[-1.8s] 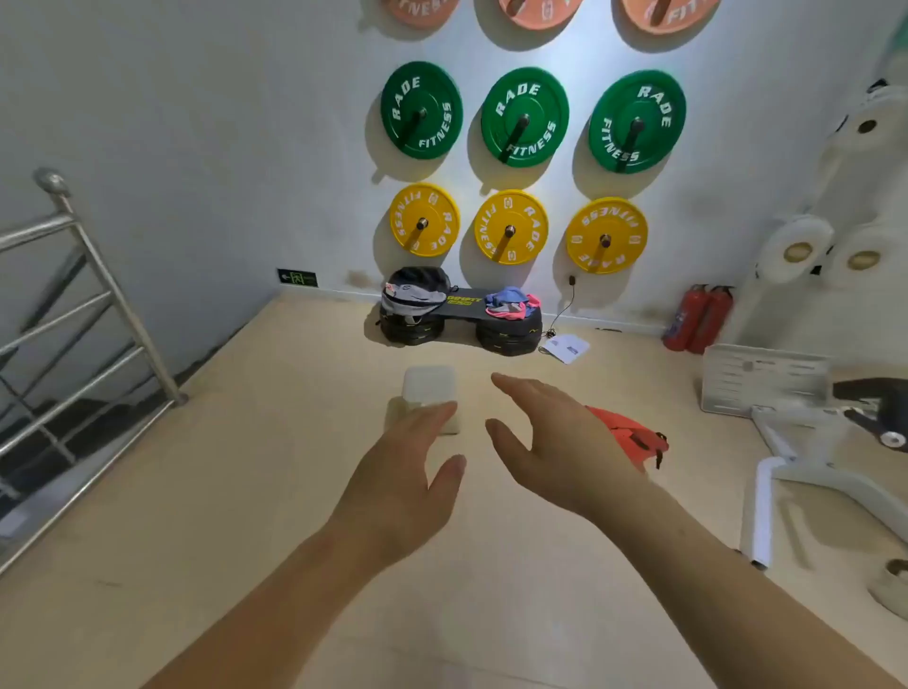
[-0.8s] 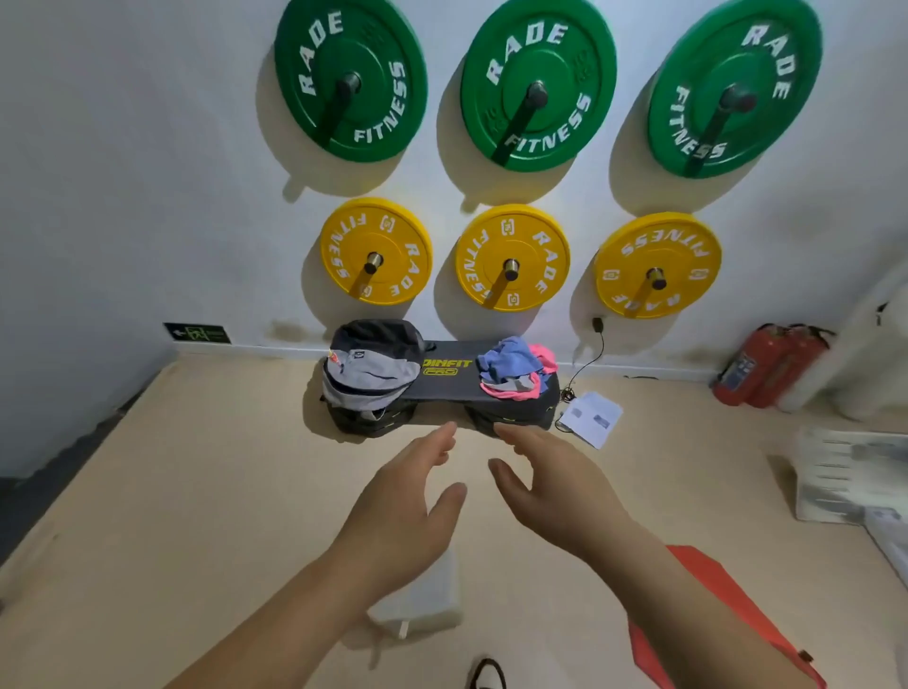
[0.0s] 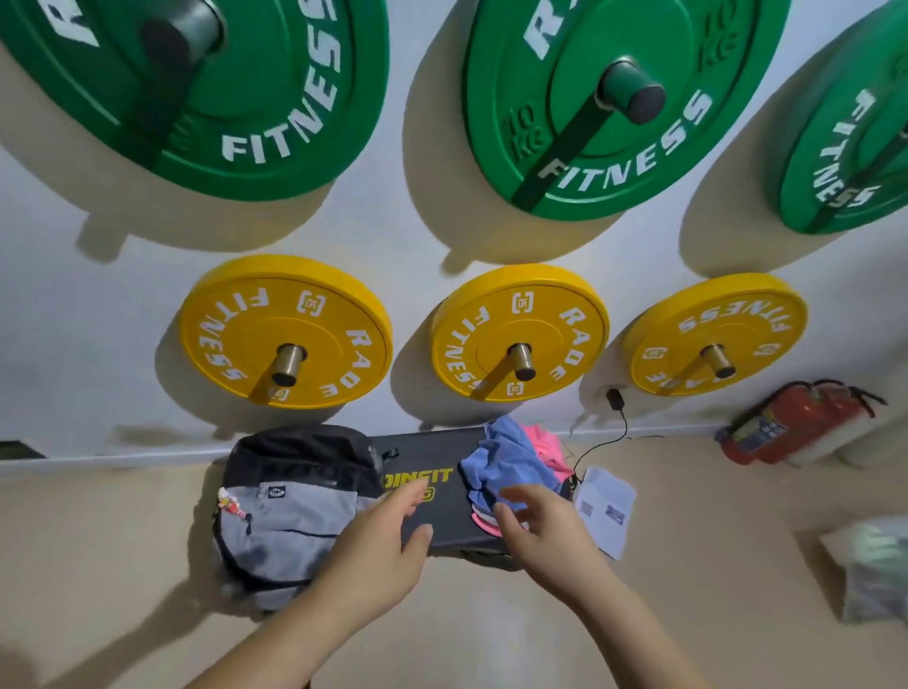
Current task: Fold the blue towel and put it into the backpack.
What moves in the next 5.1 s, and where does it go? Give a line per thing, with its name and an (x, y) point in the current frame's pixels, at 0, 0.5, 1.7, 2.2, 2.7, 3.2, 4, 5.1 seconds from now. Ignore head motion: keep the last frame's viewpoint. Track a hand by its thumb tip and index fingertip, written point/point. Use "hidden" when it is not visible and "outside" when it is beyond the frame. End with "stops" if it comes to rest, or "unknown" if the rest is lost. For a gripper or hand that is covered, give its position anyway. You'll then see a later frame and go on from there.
blue towel: (505, 460) (505, 460) (470, 476) (421, 517) (411, 535) (414, 527) (407, 540) (406, 534)
left hand: (425, 523)/(428, 478) (449, 479)/(451, 458) (438, 513)/(437, 490) (402, 500)/(410, 497) (415, 518)/(401, 510) (380, 516)/(392, 514) (401, 512)/(398, 513) (400, 512)/(404, 509)
right hand: (497, 504)/(494, 497) (490, 471)/(496, 484) (468, 467)/(468, 473) (421, 501)/(428, 503) (416, 486)/(425, 498) (423, 488)/(445, 504) (401, 500)/(406, 513) (406, 508)/(409, 516)

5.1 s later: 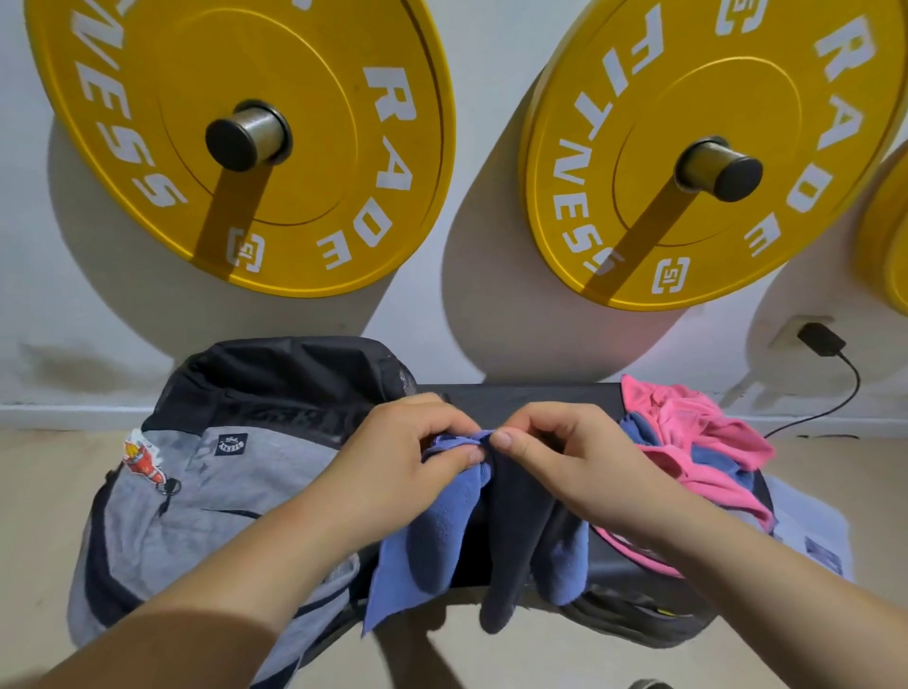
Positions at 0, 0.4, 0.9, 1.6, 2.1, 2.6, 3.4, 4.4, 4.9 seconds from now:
blue towel: (480, 528) (456, 467) (474, 491) (481, 523) (487, 528) (489, 531) (455, 492) (500, 488) (495, 504)
left hand: (475, 449)/(487, 441) (377, 364)/(382, 369) (393, 388)/(377, 402) (499, 442)/(506, 437) (494, 435)/(524, 441) (500, 430)/(519, 444) (364, 347)/(379, 362) (398, 394)/(398, 407) (417, 394)/(406, 412)
right hand: (495, 433)/(501, 457) (539, 440)/(565, 467) (555, 407)/(558, 418) (512, 437)/(511, 438) (503, 452)/(519, 446) (518, 452)/(516, 440) (584, 437)/(590, 460) (626, 413)/(613, 431) (593, 398)/(600, 418)

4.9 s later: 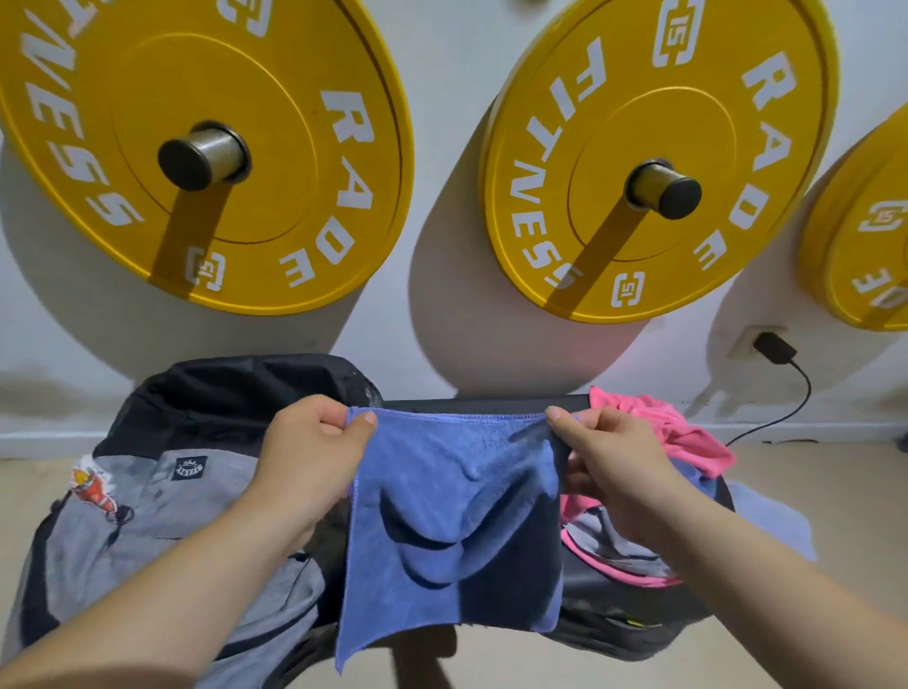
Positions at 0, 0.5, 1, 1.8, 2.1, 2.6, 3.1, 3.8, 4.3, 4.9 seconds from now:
blue towel: (451, 519) (439, 564) (440, 526) (474, 514) (450, 488) (452, 450) (448, 501) (450, 501) (450, 499) (448, 508)
left hand: (373, 410)/(361, 428) (445, 448)/(451, 456) (438, 439)/(428, 440) (420, 451)/(431, 441) (416, 396)/(425, 398) (407, 489)/(420, 480) (405, 576)/(407, 582) (394, 594)/(412, 590) (411, 574)/(421, 571) (397, 591)/(414, 592)
right hand: (547, 409)/(555, 429) (459, 454)/(461, 464) (483, 448)/(483, 411) (508, 418)/(503, 438) (520, 386)/(517, 391) (511, 473)/(512, 471) (494, 567)/(506, 576) (496, 585)/(492, 570) (503, 593)/(498, 584) (489, 555)/(507, 562)

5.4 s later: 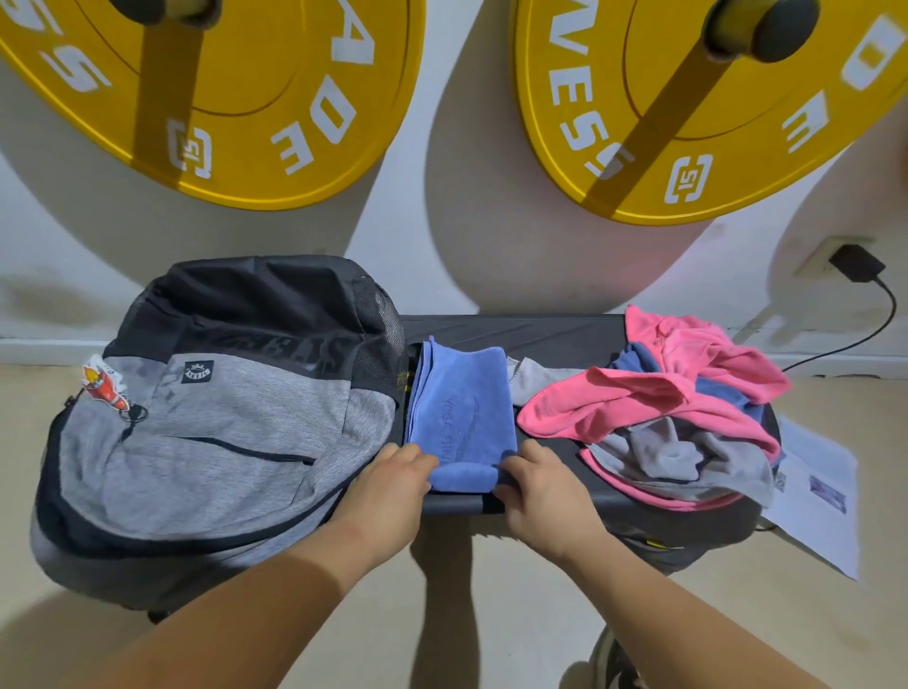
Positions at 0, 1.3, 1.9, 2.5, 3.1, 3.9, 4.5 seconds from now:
blue towel: (463, 418) (469, 448) (463, 444) (467, 448) (475, 472) (461, 468) (286, 413)
left hand: (426, 476)/(431, 475) (429, 475)/(428, 467) (432, 483)/(443, 471) (426, 484)/(442, 472) (435, 477)/(443, 465) (441, 494)/(430, 483) (277, 441)/(301, 401)
right hand: (501, 488)/(505, 482) (511, 465)/(522, 468) (495, 495)/(509, 463) (495, 441)/(518, 450) (507, 478)/(507, 461) (468, 442)/(479, 416) (298, 332)/(322, 330)

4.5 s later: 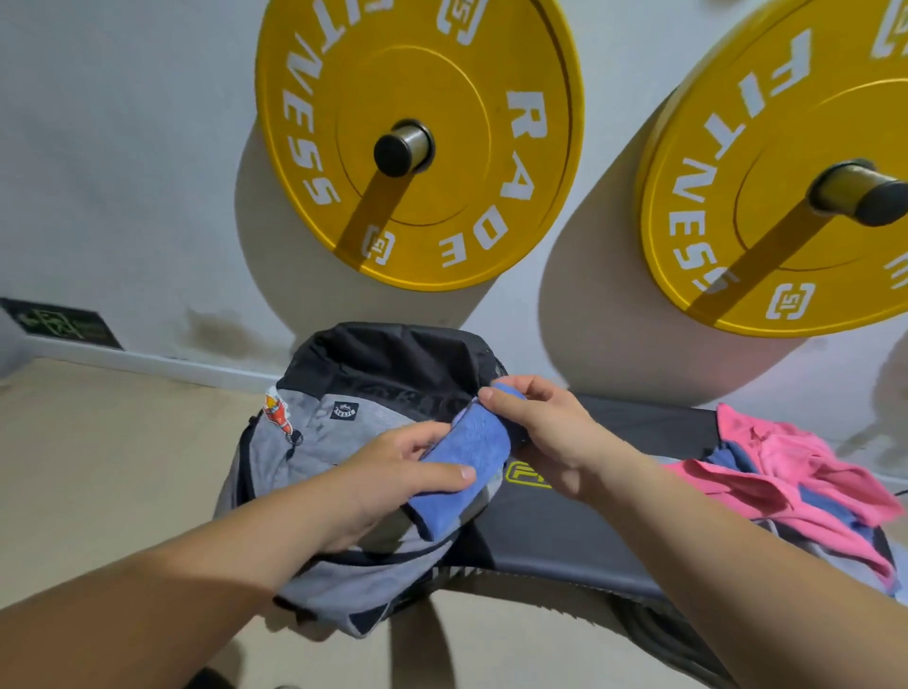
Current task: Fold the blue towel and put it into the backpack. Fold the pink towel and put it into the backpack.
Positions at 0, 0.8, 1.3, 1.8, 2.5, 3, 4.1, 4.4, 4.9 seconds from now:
blue towel: (465, 457) (390, 489) (373, 440) (409, 441) (419, 483) (456, 483) stops
pink towel: (752, 497) (752, 497) (752, 497) (752, 497) (752, 497) (752, 497) (686, 494) (682, 497) (745, 449)
gray and black backpack: (362, 455) (373, 452) (379, 468) (373, 468) (378, 464) (379, 446) (387, 432) stops
left hand: (472, 478)/(478, 450) (373, 501)/(360, 492) (354, 458)/(361, 416) (396, 456)/(390, 435) (402, 482)/(389, 463) (457, 463)/(457, 462) (643, 502)/(632, 502) (632, 499)/(632, 487) (625, 491)/(633, 452)
right hand: (478, 397)/(487, 396) (439, 532)/(436, 512) (445, 429)/(466, 449) (476, 436)/(467, 438) (474, 410)/(474, 410) (476, 403)/(479, 403) (751, 483)/(753, 469) (763, 491)/(765, 490) (808, 383)/(800, 397)

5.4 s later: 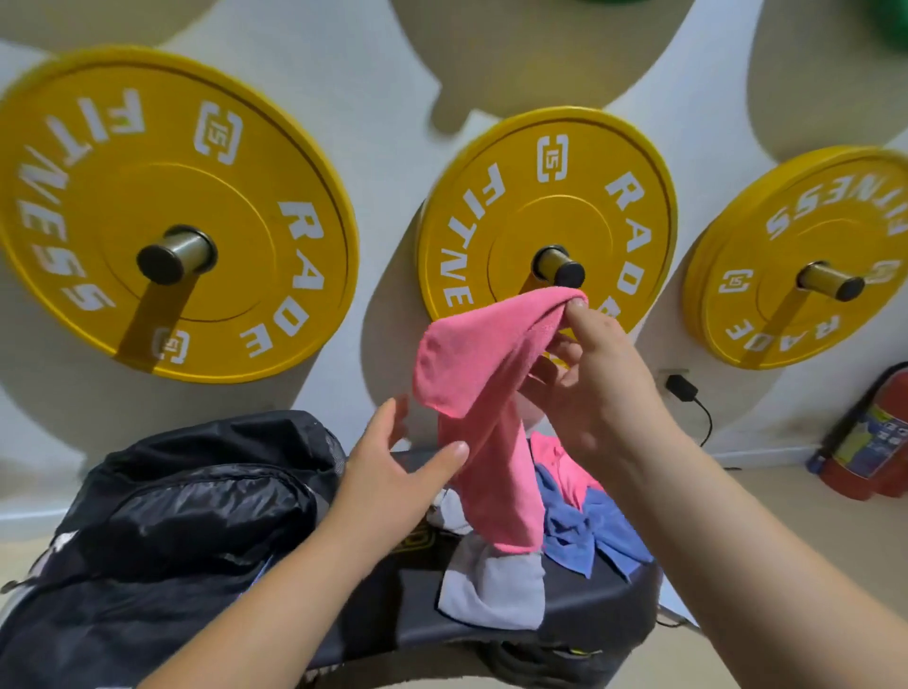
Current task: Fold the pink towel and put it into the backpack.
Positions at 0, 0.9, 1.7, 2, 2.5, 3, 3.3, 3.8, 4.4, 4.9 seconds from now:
pink towel: (490, 398) (412, 576) (436, 564) (421, 574) (418, 583) (394, 554) (405, 562) (402, 591) (396, 606) (391, 601)
left hand: (462, 441)/(423, 395) (385, 527)/(351, 530) (330, 509)/(303, 528) (383, 497)/(387, 503) (398, 499)/(407, 497) (315, 471)/(325, 473) (393, 497)/(396, 501) (401, 493)/(413, 493) (402, 501)/(420, 492) (398, 502)/(398, 503)
right hand: (557, 306)/(537, 317) (417, 492)/(428, 509) (538, 474)/(536, 491) (439, 474)/(445, 499) (418, 496)/(421, 510) (467, 506)/(477, 522) (423, 496)/(439, 506) (411, 504)/(419, 516) (415, 500)/(412, 521) (432, 520)/(398, 506)

